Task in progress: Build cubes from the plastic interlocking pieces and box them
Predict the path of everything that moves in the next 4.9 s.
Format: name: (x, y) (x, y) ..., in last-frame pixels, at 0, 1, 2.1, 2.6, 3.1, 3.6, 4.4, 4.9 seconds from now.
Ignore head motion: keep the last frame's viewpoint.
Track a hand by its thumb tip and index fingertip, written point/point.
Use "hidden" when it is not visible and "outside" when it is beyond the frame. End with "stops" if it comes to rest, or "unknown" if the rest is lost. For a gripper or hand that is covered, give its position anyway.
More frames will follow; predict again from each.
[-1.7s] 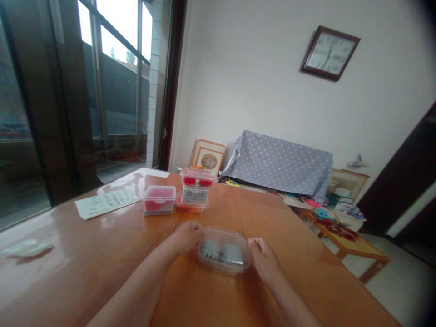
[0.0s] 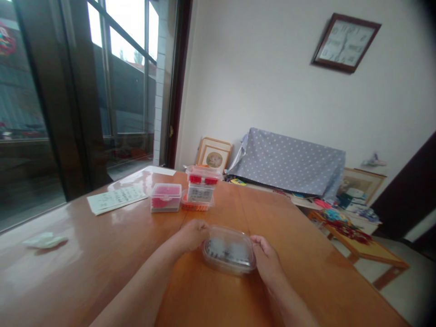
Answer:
clear plastic lid: (230, 247) (234, 239) (233, 238) (231, 246) (231, 247) (234, 247) stops
left hand: (206, 237)/(208, 242) (216, 223)/(220, 223) (212, 229)/(215, 221) (210, 236)/(213, 229) (213, 230)/(215, 225) (230, 248)/(233, 232) (230, 251)/(231, 231) (231, 240)/(228, 223)
right hand: (254, 243)/(249, 240) (265, 236)/(262, 230) (265, 243)/(262, 237) (257, 249)/(254, 241) (263, 246)/(259, 240) (248, 253)/(245, 236) (250, 255)/(246, 236) (252, 253)/(253, 234)

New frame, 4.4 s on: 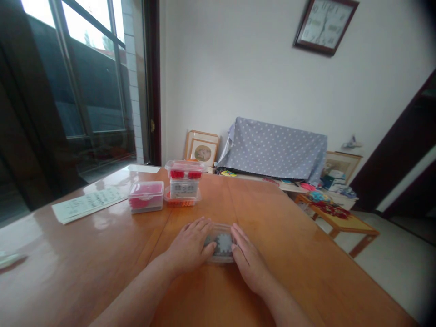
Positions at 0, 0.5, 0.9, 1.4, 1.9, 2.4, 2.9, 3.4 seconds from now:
clear plastic tub of gray cubes: (220, 246) (220, 246) (214, 245) (219, 229) (221, 203) (215, 199) stops
clear plastic lid: (221, 240) (219, 242) (215, 239) (220, 223) (222, 198) (216, 194) stops
left hand: (214, 245)/(215, 224) (213, 234)/(211, 217) unknown
right hand: (234, 246)/(230, 227) (236, 244)/(238, 225) (229, 260)/(238, 226) (232, 245)/(232, 222) (231, 211)/(229, 199) (227, 204)/(226, 194) (234, 210)/(234, 206) (227, 220)/(233, 229)

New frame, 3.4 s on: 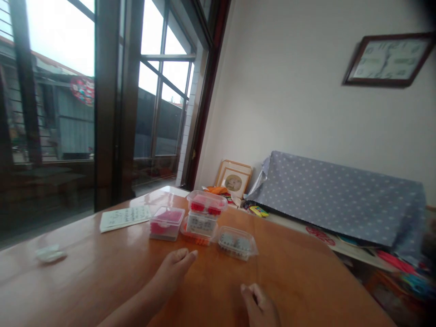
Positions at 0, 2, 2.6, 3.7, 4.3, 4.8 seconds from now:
clear plastic tub: (206, 205) (202, 201) (215, 311) (214, 311) (221, 324) (223, 321)
clear plastic lid: (207, 198) (199, 194) (211, 299) (210, 307) (250, 293) (289, 323)
red interlocking pieces: (206, 208) (201, 205) (215, 311) (214, 312) (221, 322) (223, 321)
left hand: (199, 251)/(184, 268) (174, 234)/(177, 239) outside/(217, 271) outside/(208, 259) outside/(210, 262) outside/(211, 268)
right hand: (243, 285)/(250, 304) (220, 201)/(220, 209) (241, 311)/(238, 319) outside (276, 313)/(269, 310) (314, 318)/(309, 317)

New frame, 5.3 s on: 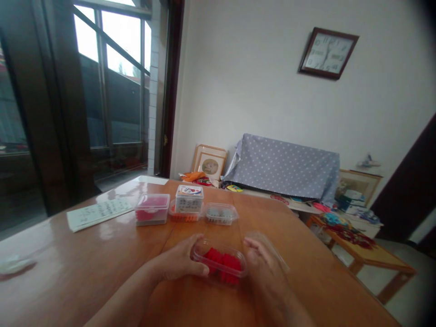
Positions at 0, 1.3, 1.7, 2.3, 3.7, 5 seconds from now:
clear plastic tub: (219, 263) (220, 266) (223, 248) (255, 233) (269, 232) (269, 232)
red interlocking pieces: (221, 264) (220, 265) (209, 285) stops
left hand: (206, 272)/(204, 237) (205, 238)/(193, 256) (204, 234)/(201, 242) (210, 246)/(207, 228) (208, 250)/(210, 240) (187, 232)/(187, 229)

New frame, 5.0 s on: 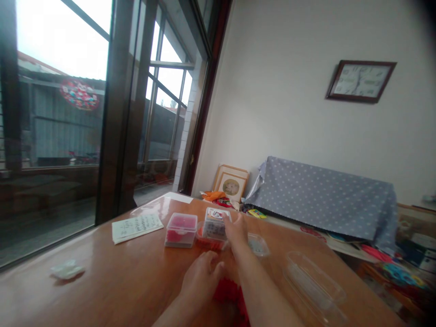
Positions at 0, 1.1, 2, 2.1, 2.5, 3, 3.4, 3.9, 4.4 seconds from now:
clear hinged box with picture label: (217, 224) (240, 256) (268, 295) (268, 290) (268, 286) (269, 285) (270, 284) (269, 285) (270, 291)
gray interlocking pieces: hidden (239, 260) (260, 294) (259, 290) (258, 289) (258, 288) (259, 288) (258, 288) (261, 288)
left hand: (221, 263)/(219, 259) (244, 293)/(218, 236) (254, 305)/(240, 249) (255, 301)/(239, 247) (259, 304)/(239, 249) (256, 305)/(242, 250) (257, 304)/(244, 251) (255, 305)/(243, 251) (259, 311)/(240, 247)
right hand: (225, 214)/(236, 213) (240, 252)/(251, 234) (292, 299)/(286, 302) (287, 298)/(283, 304) (281, 294)/(282, 298) (281, 292)/(281, 298) (279, 289)/(280, 293) (282, 285)/(278, 293) (295, 293)/(286, 280)

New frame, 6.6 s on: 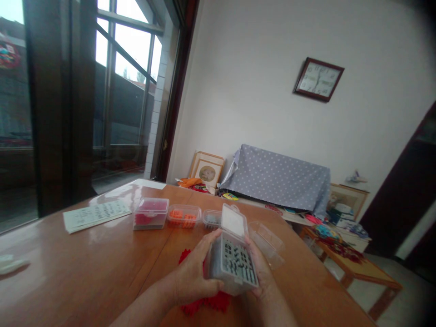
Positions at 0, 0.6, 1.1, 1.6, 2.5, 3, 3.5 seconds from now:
clear hinged box with picture label: (232, 260) (239, 249) (226, 246) (222, 245) (250, 244) stops
gray interlocking pieces: (236, 262) (236, 254) (221, 253) (215, 256) (226, 269) stops
left hand: (216, 288)/(221, 233) (219, 273)/(209, 238) (220, 288)/(208, 243) (220, 292)/(213, 241) (224, 311)/(214, 248) (225, 296)/(219, 252) (229, 291)/(229, 258)
right hand: (245, 236)/(232, 240) (255, 241)/(248, 248) (231, 252)/(230, 239) (227, 255)/(224, 241) (261, 242)/(261, 232) (272, 241)/(265, 236) (272, 239)/(261, 234)

